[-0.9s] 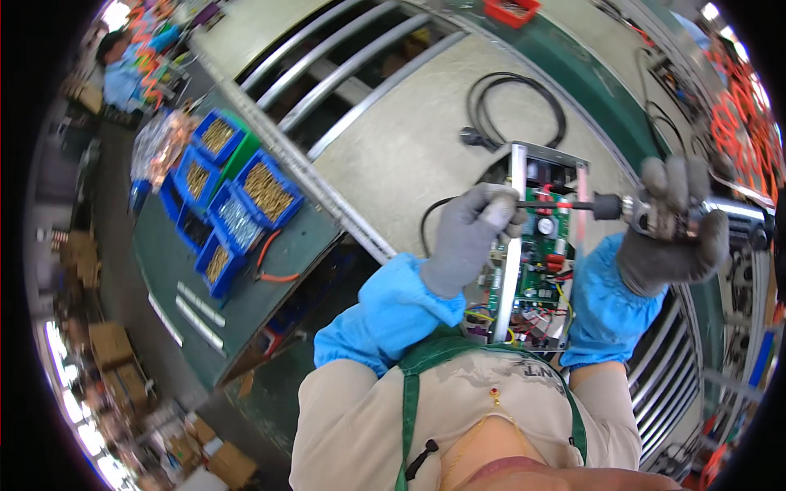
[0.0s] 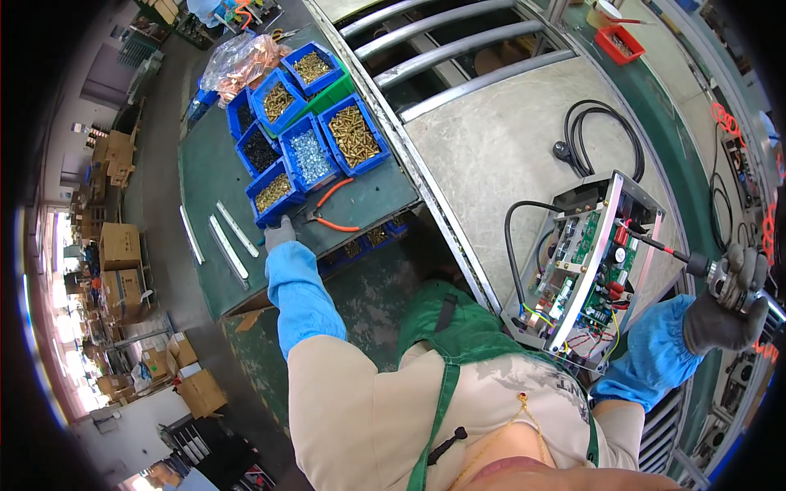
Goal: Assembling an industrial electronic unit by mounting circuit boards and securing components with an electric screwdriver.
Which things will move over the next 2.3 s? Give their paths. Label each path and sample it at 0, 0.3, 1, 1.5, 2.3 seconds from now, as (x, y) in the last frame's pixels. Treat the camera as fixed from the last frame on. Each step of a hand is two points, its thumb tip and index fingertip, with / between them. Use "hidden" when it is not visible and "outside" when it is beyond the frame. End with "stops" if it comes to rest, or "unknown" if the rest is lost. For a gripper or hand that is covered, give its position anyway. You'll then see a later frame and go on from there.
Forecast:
silver electric screwdriver: (725, 279) (724, 285) (722, 293) (731, 320) (738, 222)
thin teal-handled tool: hidden hidden (235, 235) (598, 116) (606, 114)
left hand: (283, 213)/(270, 224) (279, 218)/(263, 237) (248, 216)/(248, 214) (608, 150)/(609, 136) (614, 150)/(609, 140)

